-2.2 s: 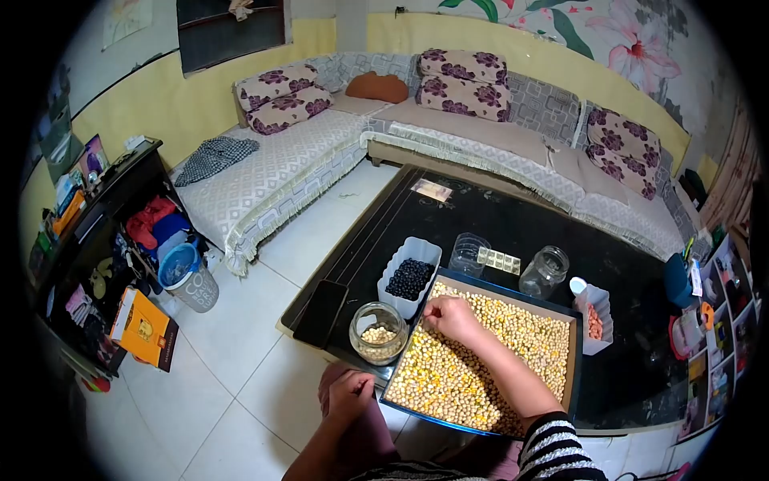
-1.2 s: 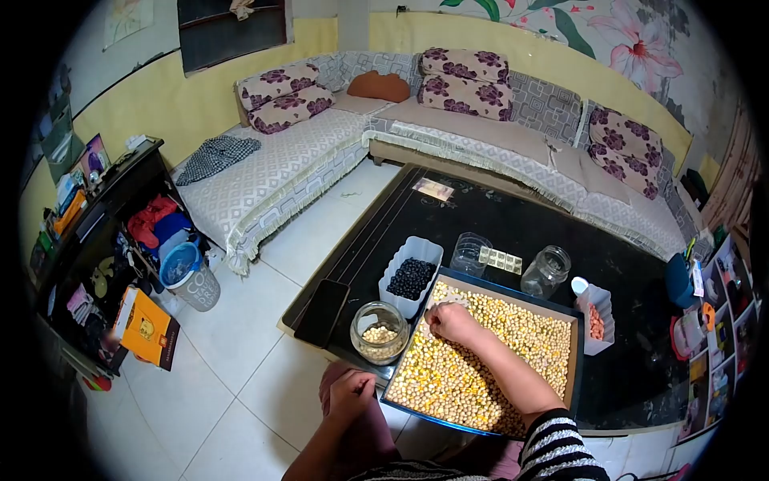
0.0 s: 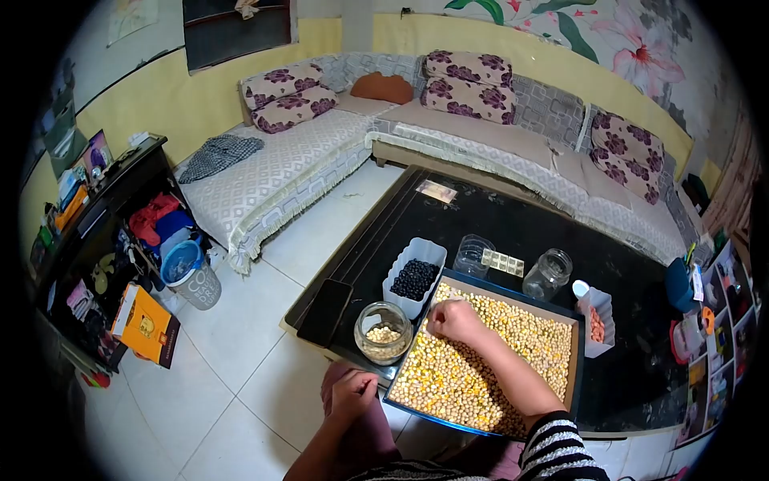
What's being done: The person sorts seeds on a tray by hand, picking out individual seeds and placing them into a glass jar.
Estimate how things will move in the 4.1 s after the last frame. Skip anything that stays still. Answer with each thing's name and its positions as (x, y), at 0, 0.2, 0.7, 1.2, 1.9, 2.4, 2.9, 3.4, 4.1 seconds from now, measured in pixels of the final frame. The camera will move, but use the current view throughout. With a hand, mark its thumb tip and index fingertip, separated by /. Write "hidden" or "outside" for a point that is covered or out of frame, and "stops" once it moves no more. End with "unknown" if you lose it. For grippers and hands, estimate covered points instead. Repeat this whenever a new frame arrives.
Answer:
pale yellow seed: (429, 320) (424, 299) hidden hidden hidden hidden hidden hidden hidden
right hand: (434, 322)/(436, 320) (427, 300)/(428, 298) (437, 317)/(437, 312) (436, 332)/(434, 328) (434, 314)/(435, 313) (426, 311)/(428, 309) (430, 335)/(424, 329) (439, 331)/(438, 327) (432, 313)/(428, 311)

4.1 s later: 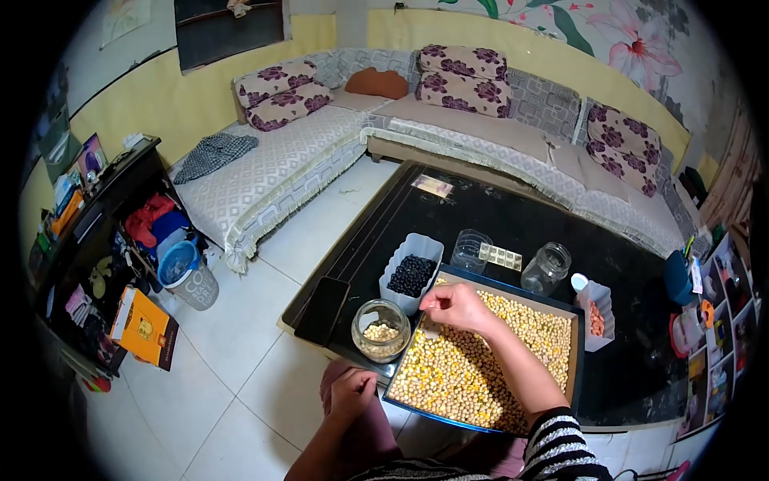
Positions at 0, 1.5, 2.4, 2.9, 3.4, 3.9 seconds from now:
right hand: (430, 309)/(425, 307) (457, 320)/(455, 306) (437, 311)/(434, 306) (437, 308)/(438, 303) (431, 286)/(429, 282) (435, 307)/(435, 302)

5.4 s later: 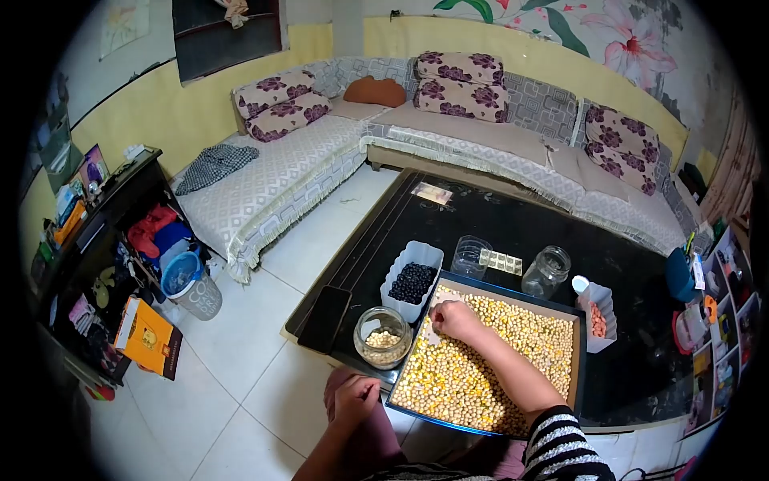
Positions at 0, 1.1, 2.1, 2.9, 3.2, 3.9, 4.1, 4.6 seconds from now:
right hand: (435, 325)/(435, 321) (454, 303)/(450, 289) (446, 314)/(447, 309) (436, 333)/(433, 330) (439, 332)/(435, 329) (438, 289)/(436, 287) (455, 290)/(453, 287) (441, 292)/(441, 288)

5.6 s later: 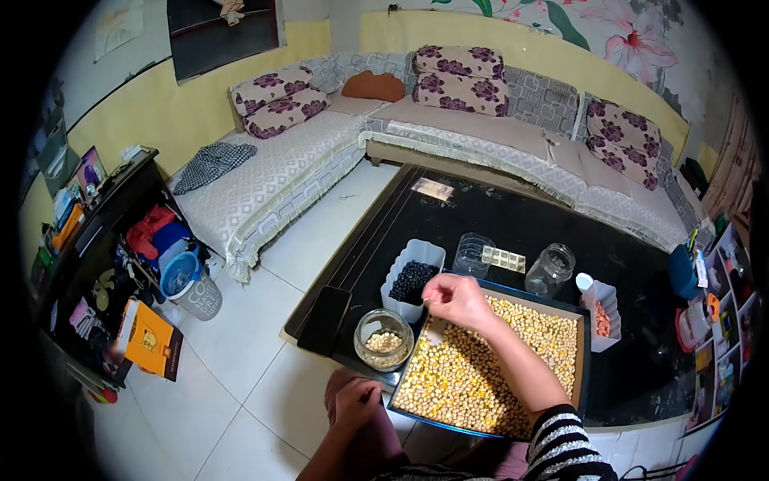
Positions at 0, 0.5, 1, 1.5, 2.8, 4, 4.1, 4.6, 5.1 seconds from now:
pale yellow seed: hidden hidden (436, 310) (386, 320) hidden hidden hidden hidden hidden
right hand: (431, 299)/(428, 296) (437, 300)/(438, 298) (439, 315)/(438, 313) (395, 319)/(390, 314) (455, 321)/(461, 295) (458, 319)/(458, 312) (460, 307)/(460, 302) (459, 310)/(458, 306) (450, 302)/(449, 299)

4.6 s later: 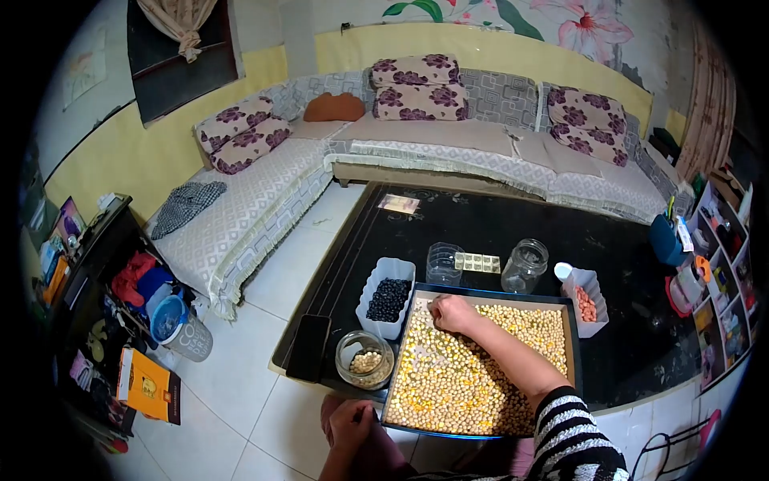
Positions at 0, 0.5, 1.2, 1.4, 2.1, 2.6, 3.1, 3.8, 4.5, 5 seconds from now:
pale yellow seed: hidden (424, 307) (365, 342) hidden hidden hidden hidden hidden hidden hidden
right hand: (438, 319)/(437, 316) (428, 314)/(427, 311) (374, 340)/(369, 337) (418, 308)/(417, 306) (432, 316)/(431, 313) (420, 314)/(419, 310) (433, 320)/(432, 317) (393, 317)/(394, 310) (425, 319)/(425, 318) (420, 317)/(417, 312)

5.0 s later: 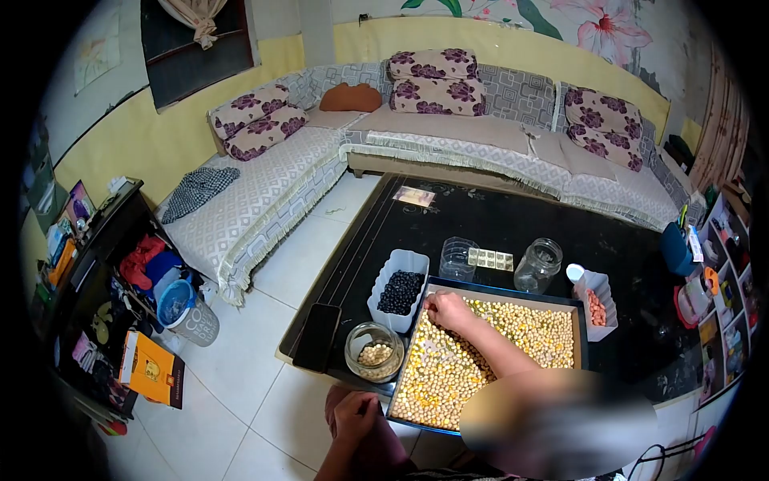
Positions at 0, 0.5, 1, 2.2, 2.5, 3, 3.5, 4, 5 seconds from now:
pale yellow seed: hidden hidden (429, 296) (375, 337) hidden hidden hidden hidden hidden
right hand: (431, 311)/(429, 306) (438, 308)/(437, 299) (435, 305)/(431, 296) (385, 332)/(383, 327) (426, 307)/(426, 302) (429, 312)/(430, 308) (434, 310)/(434, 307) (387, 329)/(384, 322) (426, 312)/(428, 307)

